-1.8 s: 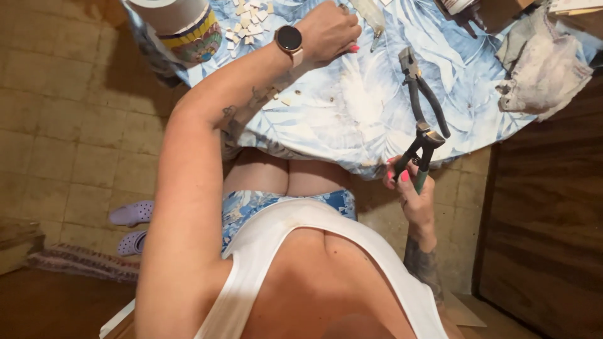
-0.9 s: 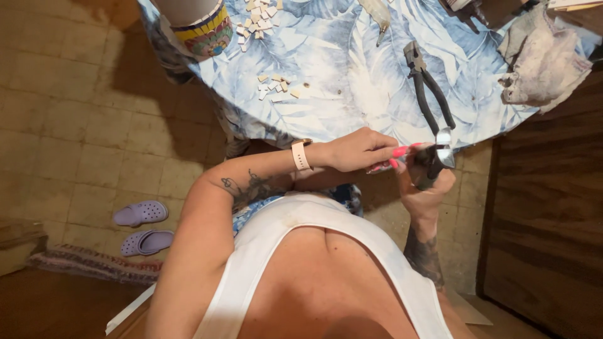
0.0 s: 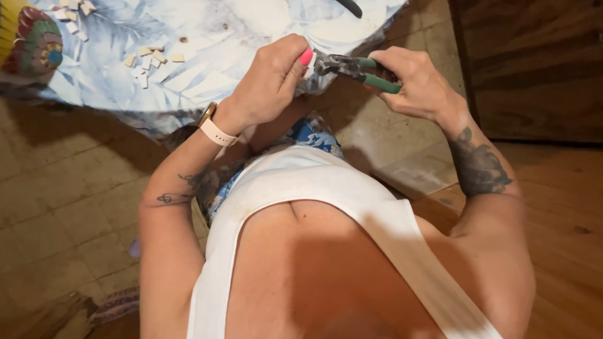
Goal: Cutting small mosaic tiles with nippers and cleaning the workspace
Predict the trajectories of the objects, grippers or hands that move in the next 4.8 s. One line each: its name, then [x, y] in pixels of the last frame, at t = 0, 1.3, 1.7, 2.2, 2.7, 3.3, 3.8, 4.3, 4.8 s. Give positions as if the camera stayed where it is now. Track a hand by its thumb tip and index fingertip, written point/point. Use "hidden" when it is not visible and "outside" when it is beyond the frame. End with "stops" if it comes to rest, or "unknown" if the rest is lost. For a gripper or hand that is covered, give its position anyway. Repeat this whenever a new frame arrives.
green-handled tile nippers: [351, 69] [391, 92] [386, 90] [386, 91] [387, 91] [386, 93] [392, 92] [387, 67] [376, 75]
small white tile piece: [312, 62] [367, 79] [361, 75] [360, 76] [359, 78] [358, 82] [360, 80] [362, 82] [355, 86]
left hand: [307, 53]/[299, 72] [368, 73]/[357, 84] [359, 68]/[350, 79] [359, 69]/[349, 80] [359, 71]/[348, 83] [357, 75]/[347, 85] [359, 73]/[349, 88] [357, 75]/[364, 92] [359, 93]/[355, 109]
right hand: [373, 84]/[367, 67] [417, 107]/[414, 98] [408, 107]/[406, 93] [413, 105]/[409, 103] [412, 107]/[406, 95] [408, 107]/[406, 103] [407, 106]/[404, 100] [354, 84]/[379, 66] [358, 98]/[364, 74]

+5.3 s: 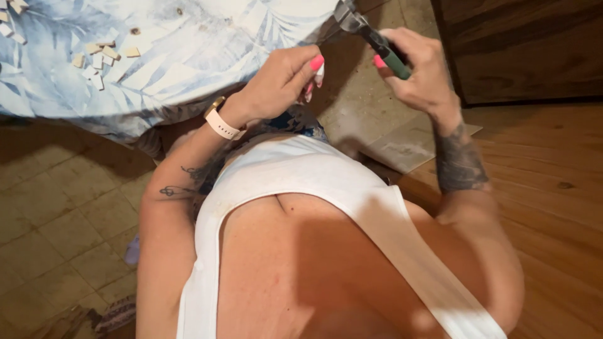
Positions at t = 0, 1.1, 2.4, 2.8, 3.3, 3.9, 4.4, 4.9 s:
green-handled tile nippers: [371, 38] [355, 76] [365, 72] stops
small white tile piece: [320, 71] [320, 63] [332, 62] [332, 62] [331, 62] [331, 64] [333, 68] [333, 61]
left hand: [322, 61]/[318, 87] [316, 56]/[307, 71] [330, 54]/[319, 69] [330, 54]/[321, 70] [331, 54]/[320, 70] [329, 56]/[319, 70] [331, 61]/[323, 74] [332, 52]/[323, 70]
right hand: [377, 60]/[372, 48] [387, 89]/[377, 85] [387, 86]/[381, 73] [392, 85]/[387, 82] [388, 87]/[379, 72] [385, 88]/[382, 83] [393, 90]/[387, 88] [383, 90]/[378, 80]

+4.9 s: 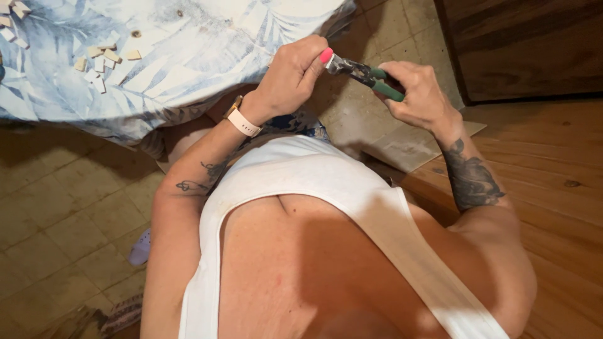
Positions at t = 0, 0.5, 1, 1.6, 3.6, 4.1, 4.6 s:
green-handled tile nippers: [362, 73] [363, 74] [362, 74] [360, 75] hidden outside outside
small white tile piece: [330, 60] [329, 60] [330, 62] [329, 63] [277, 63] hidden hidden
left hand: [328, 51]/[320, 69] [327, 52]/[320, 68] [328, 54]/[319, 68] [325, 57]/[319, 69] [267, 56]/[280, 83] [85, 84]/[93, 83] [37, 76]/[9, 74]

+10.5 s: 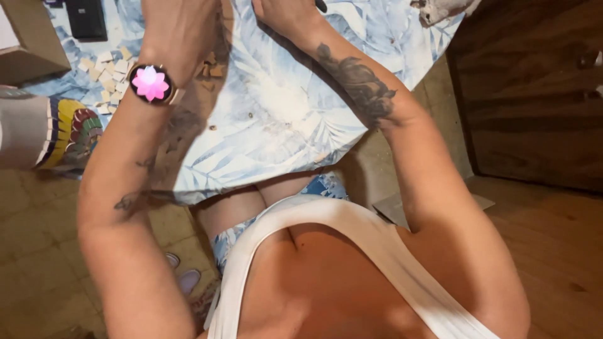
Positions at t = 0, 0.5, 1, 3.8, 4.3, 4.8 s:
small grey cloth: hidden hidden [420, 85] [181, 167] [194, 96] [352, 77]

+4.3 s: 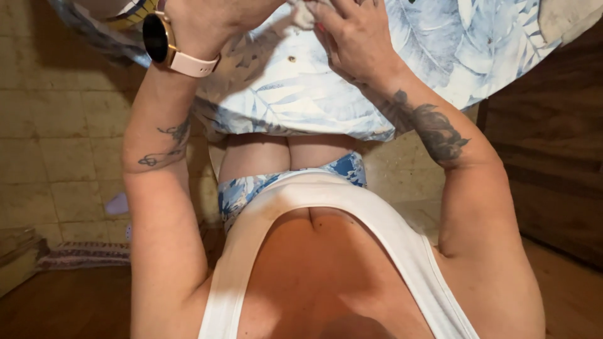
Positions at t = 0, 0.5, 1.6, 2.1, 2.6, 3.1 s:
small grey cloth: [304, 13] [445, 61] [367, 157] [335, 157] hidden hidden
right hand: [318, 21]/[311, 5] [444, 90]/[444, 70] [377, 175]/[371, 162] [339, 169]/[331, 164] unknown

